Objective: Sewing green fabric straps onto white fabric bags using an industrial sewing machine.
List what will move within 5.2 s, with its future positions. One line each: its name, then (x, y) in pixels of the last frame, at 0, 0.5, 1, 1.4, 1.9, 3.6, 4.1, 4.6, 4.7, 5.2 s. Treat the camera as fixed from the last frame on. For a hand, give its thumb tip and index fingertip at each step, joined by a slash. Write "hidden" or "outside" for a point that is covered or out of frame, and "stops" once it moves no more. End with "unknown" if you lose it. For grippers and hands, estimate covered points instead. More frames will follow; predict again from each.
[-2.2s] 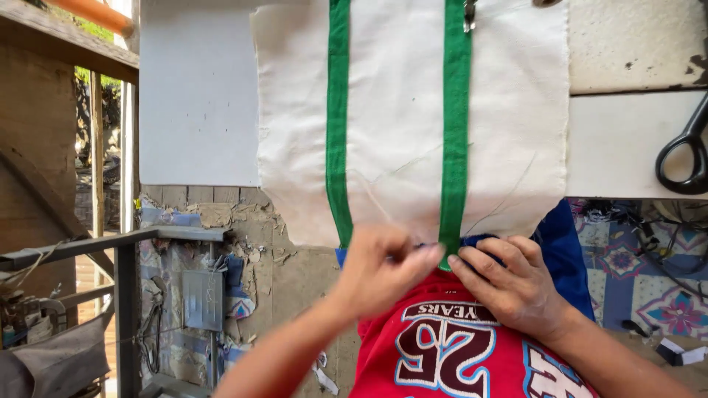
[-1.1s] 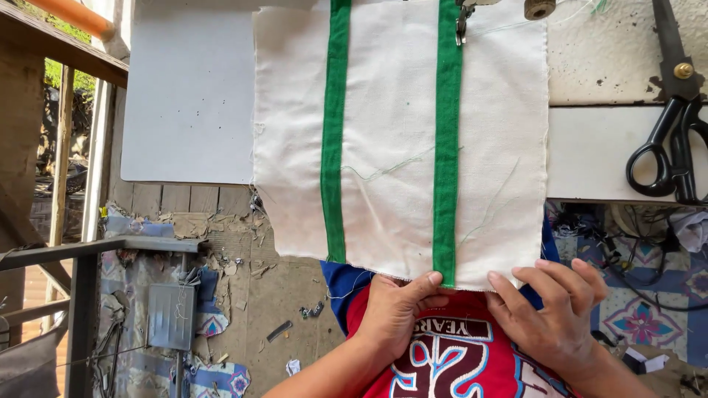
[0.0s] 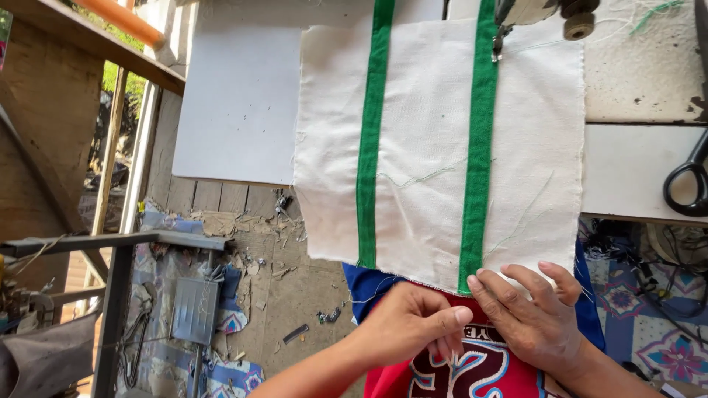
white fabric bag panel with green strap: (437, 155) (442, 148) (438, 146) (436, 144) (435, 143) (414, 135) (431, 139) (444, 139) (439, 137) (449, 86)
left hand: (467, 294)/(451, 330) (482, 84)/(488, 51) (484, 89)/(488, 51) (484, 90)/(488, 51) (487, 90)/(491, 53) (474, 185)/(475, 134) (455, 191)/(467, 165) (451, 197)/(475, 181) (451, 198)/(474, 180) (463, 141)/(486, 117)

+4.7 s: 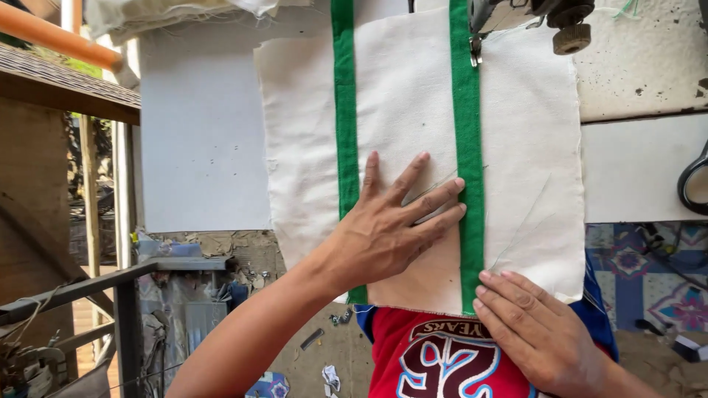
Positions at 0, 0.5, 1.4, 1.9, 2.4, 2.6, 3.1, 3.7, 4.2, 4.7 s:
white fabric bag panel with green strap: (420, 166) (423, 108) (420, 57) (405, 45) (396, 20) (398, 4) outside outside (375, 101) (367, 85)
left hand: (443, 230)/(464, 209) (447, 168)/(468, 136) (443, 155)/(474, 139) (441, 149)/(471, 142) (434, 87)/(475, 76) (442, 67)/(464, 69) (436, 59)/(466, 54) (441, 59)/(465, 51) (503, 141)/(462, 102) (459, 103)/(474, 71)
right hand: (495, 329)/(474, 303) (500, 247)/(481, 232) (485, 163)/(477, 149) (469, 186)/(478, 131) (469, 147)/(480, 81) (468, 139)/(485, 82) (483, 117)/(505, 81) (504, 101)/(515, 80) (513, 116)/(497, 88) (476, 162)/(469, 153)

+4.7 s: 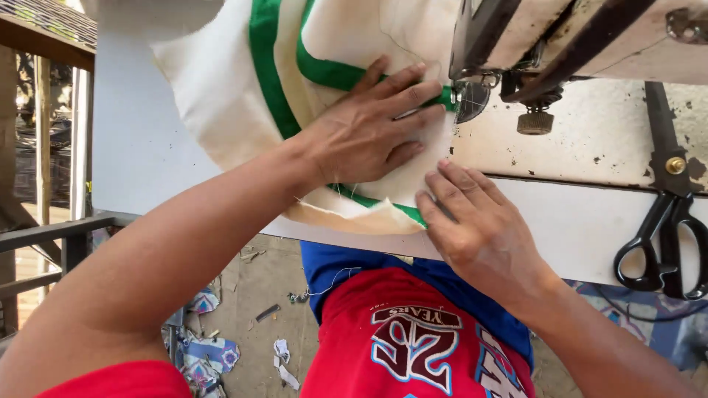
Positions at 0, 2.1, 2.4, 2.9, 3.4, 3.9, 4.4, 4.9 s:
white fabric bag panel with green strap: (332, 111) (453, 201) (493, 213) (488, 209) (493, 226) (505, 213) (499, 177) (498, 144)
black-handled scissors: (671, 199) (671, 199) (671, 199) (674, 190) outside hidden hidden hidden
left hand: (422, 144)/(442, 114) (411, 275)/(374, 211) (408, 223)/(422, 173) (405, 228)/(415, 177) (410, 252)/(417, 188) (427, 267)/(432, 215) (425, 243)/(424, 205) (425, 230)/(428, 195)
right hand: (426, 209)/(422, 198) (497, 239)/(485, 189) (598, 211)/(599, 167) (661, 211)/(689, 174) (629, 252)/(642, 229) (443, 270)/(436, 235) (437, 247)/(434, 228) (438, 243)/(433, 215)

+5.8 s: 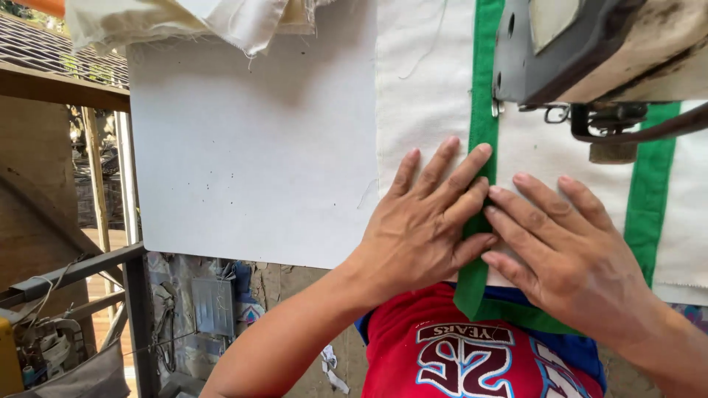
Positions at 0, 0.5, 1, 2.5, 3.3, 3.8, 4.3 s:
white fabric bag panel with green strap: (559, 122) (562, 119) (565, 79) outside (437, 35) (428, 63) (422, 58)
left hand: (496, 237)/(486, 185) (444, 188)/(455, 173) (455, 232)/(479, 217) (468, 133)/(485, 102) (474, 127)/(452, 126) (464, 166)/(475, 140) (491, 181)/(484, 115)
right hand: (489, 253)/(489, 210) (490, 276)/(496, 223) (482, 281)/(489, 233) (483, 236)/(498, 171) (556, 166)/(574, 158) outside unknown

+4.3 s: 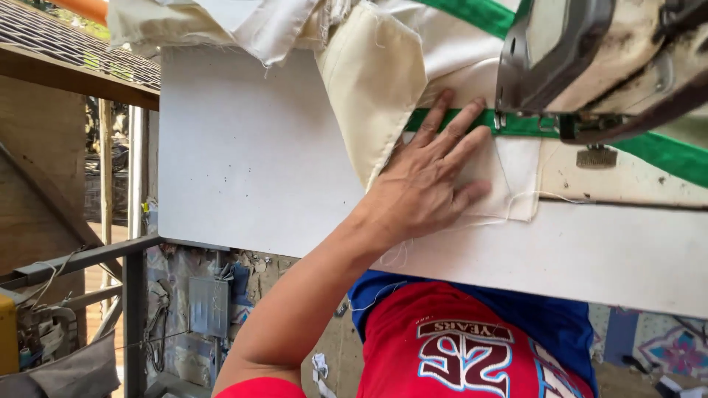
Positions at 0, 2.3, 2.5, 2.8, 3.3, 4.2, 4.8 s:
white fabric bag panel with green strap: (437, 72) (428, 79) (432, 83) (421, 106) (406, 139) (389, 151) (250, 220)
left hand: (493, 187)/(490, 127) (508, 226)/(473, 123) (528, 222)/(473, 116) (495, 271)/(473, 166) (453, 280)/(428, 194) (458, 293)/(420, 218) (330, 226)/(310, 197)

